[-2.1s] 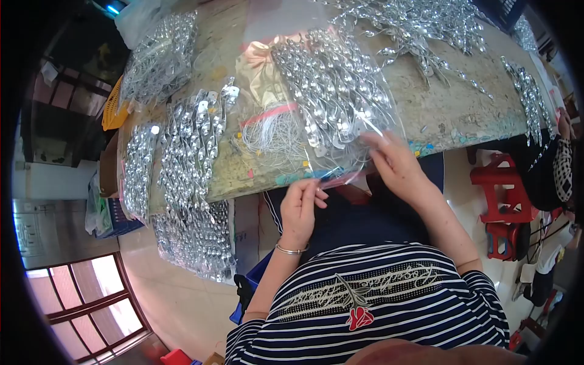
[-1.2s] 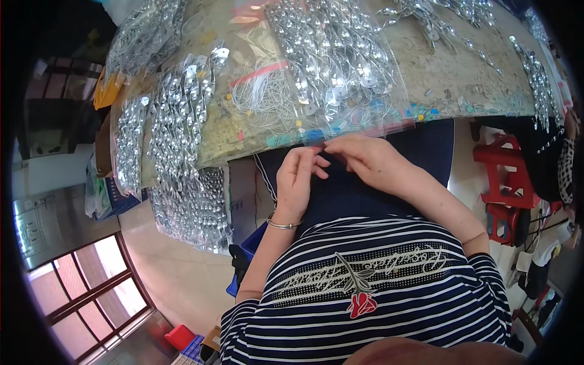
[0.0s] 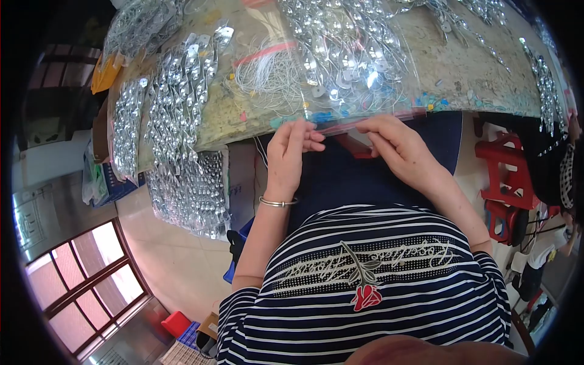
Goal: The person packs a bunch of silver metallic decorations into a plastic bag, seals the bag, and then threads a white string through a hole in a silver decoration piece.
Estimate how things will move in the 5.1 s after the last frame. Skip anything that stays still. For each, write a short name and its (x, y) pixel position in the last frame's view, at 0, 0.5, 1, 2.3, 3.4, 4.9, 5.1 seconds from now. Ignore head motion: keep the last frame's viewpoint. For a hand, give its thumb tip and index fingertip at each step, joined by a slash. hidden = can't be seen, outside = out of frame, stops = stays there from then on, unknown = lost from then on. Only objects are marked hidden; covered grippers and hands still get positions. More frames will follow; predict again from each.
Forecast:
thin red adhesive backing strip: (370, 121) (370, 117) (375, 117) (456, 123) (431, 166) (446, 142) (446, 142)
left hand: (297, 122)/(312, 127) (306, 110)/(314, 122) (309, 111)/(319, 126) (301, 117)/(309, 129) (299, 151)/(292, 139) (299, 139)/(301, 131) (297, 143)/(301, 137)
right hand: (373, 138)/(362, 129) (325, 135)/(322, 129) (323, 135)/(322, 127) (519, 144)/(516, 140) (467, 136)/(467, 132) unknown

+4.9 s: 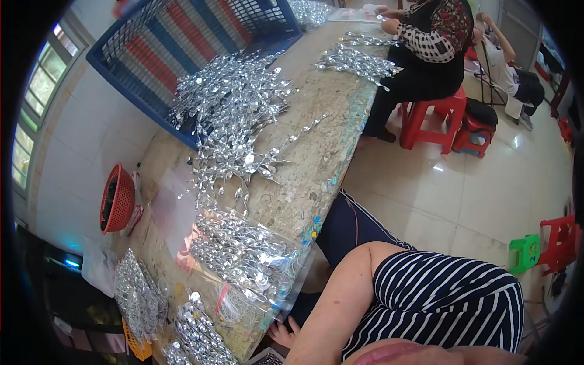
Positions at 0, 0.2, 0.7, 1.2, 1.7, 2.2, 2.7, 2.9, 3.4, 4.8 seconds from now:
left hand: (288, 316)/(282, 313) (289, 319)/(286, 316) (290, 320)/(287, 317) (289, 320)/(280, 318) (291, 321)/(283, 318) (291, 321)/(283, 319) (292, 321)/(283, 319) (291, 320)/(282, 318) (274, 328)/(259, 327) (271, 313)/(264, 307)

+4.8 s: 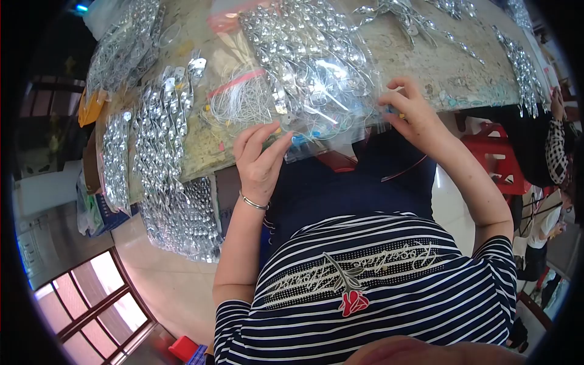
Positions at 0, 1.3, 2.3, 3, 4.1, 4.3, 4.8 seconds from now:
clear plastic bag of silver decorations: (310, 66) (309, 64) (307, 59) (306, 54) (303, 47) (306, 40) (281, 27)
left hand: (285, 146)/(290, 134) (281, 144)/(281, 135) (261, 134)/(264, 134) (267, 113)/(256, 121) (282, 101)/(277, 107) (267, 104)/(267, 109) (247, 133)/(250, 138)
right hand: (393, 116)/(383, 103) (394, 115)/(395, 113) (382, 102)/(379, 102) (372, 92)/(376, 79) (375, 64)/(359, 64) (381, 64)/(365, 57) (379, 66)/(362, 42)

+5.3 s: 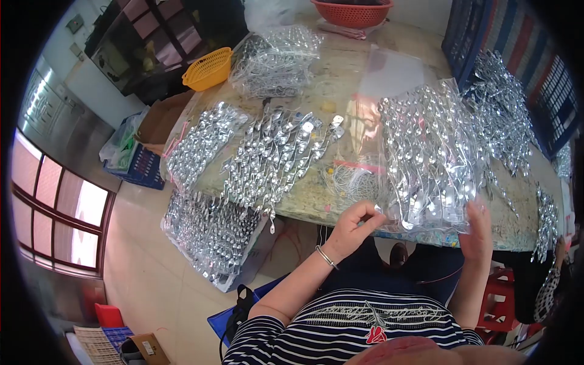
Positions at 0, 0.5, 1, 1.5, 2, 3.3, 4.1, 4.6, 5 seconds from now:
clear plastic bag of silver decorations: (429, 155) (363, 49) (268, 38) stops
left hand: (381, 220)/(379, 219) (320, 207)/(327, 202) (322, 272)/(326, 269) (316, 270)/(320, 267) (321, 269)/(325, 268) (310, 260)/(311, 264) (308, 261)/(309, 265) (321, 257)/(320, 261) (316, 258)/(316, 261)
right hand: (472, 204)/(463, 184) (449, 74)/(426, 61) (284, 23)/(286, 31) (297, 28)/(307, 42) (348, 16)/(331, 27) (557, 234)/(555, 215) (551, 223)/(549, 216) (546, 226)/(546, 224) (542, 231)/(542, 235)

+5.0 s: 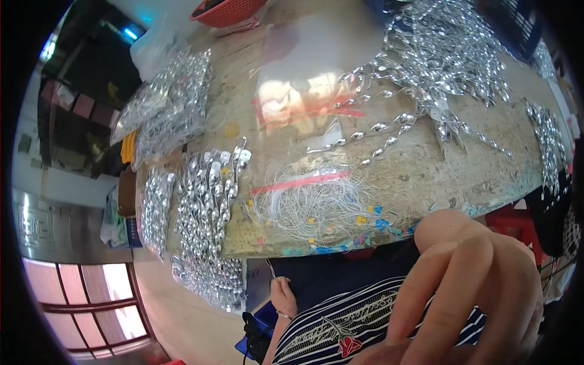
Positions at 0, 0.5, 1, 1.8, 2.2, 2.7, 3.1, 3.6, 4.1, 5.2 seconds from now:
empty clear bag with red strip: (298, 133) (298, 133) (298, 133) (298, 133) (298, 133) (298, 133) (298, 133) (298, 133) (298, 134) (288, 116)
left hand: (282, 279)/(286, 281) (280, 282)/(284, 282) (278, 284)/(283, 284) (190, 243)/(176, 231) (183, 227)/(180, 220) (203, 239)/(191, 231) (225, 236)/(201, 219) (308, 231)/(287, 205) (331, 221)/(315, 194) (328, 222)/(313, 197)
right hand: outside outside (388, 217)/(363, 225) (350, 290)/(345, 293) (330, 284)/(324, 282) (325, 289)/(321, 287) (336, 296)/(331, 291) (368, 260)/(361, 257) (347, 191)/(341, 184) (295, 152)/(295, 136)

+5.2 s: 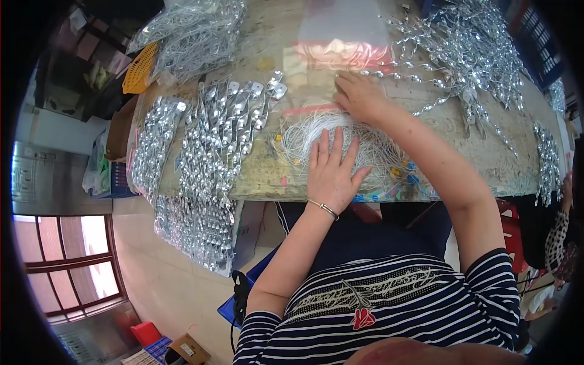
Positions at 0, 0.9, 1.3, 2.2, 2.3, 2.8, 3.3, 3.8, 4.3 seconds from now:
empty clear bag with red strip: (324, 66) (342, 41) (344, 39) (351, 37) stops
twisted silver decoration piece: (438, 102) (438, 102) (438, 102) (438, 102) (438, 102) (432, 76) (521, 84) (377, 170) (344, 161)
right hand: (338, 95)/(339, 80) (339, 92)/(343, 86) (349, 79)/(354, 82) (458, 132)/(452, 122) (446, 126)/(444, 111) (435, 84)/(435, 78) (520, 57)/(515, 62) (435, 184)/(425, 169) (440, 188)/(430, 166)

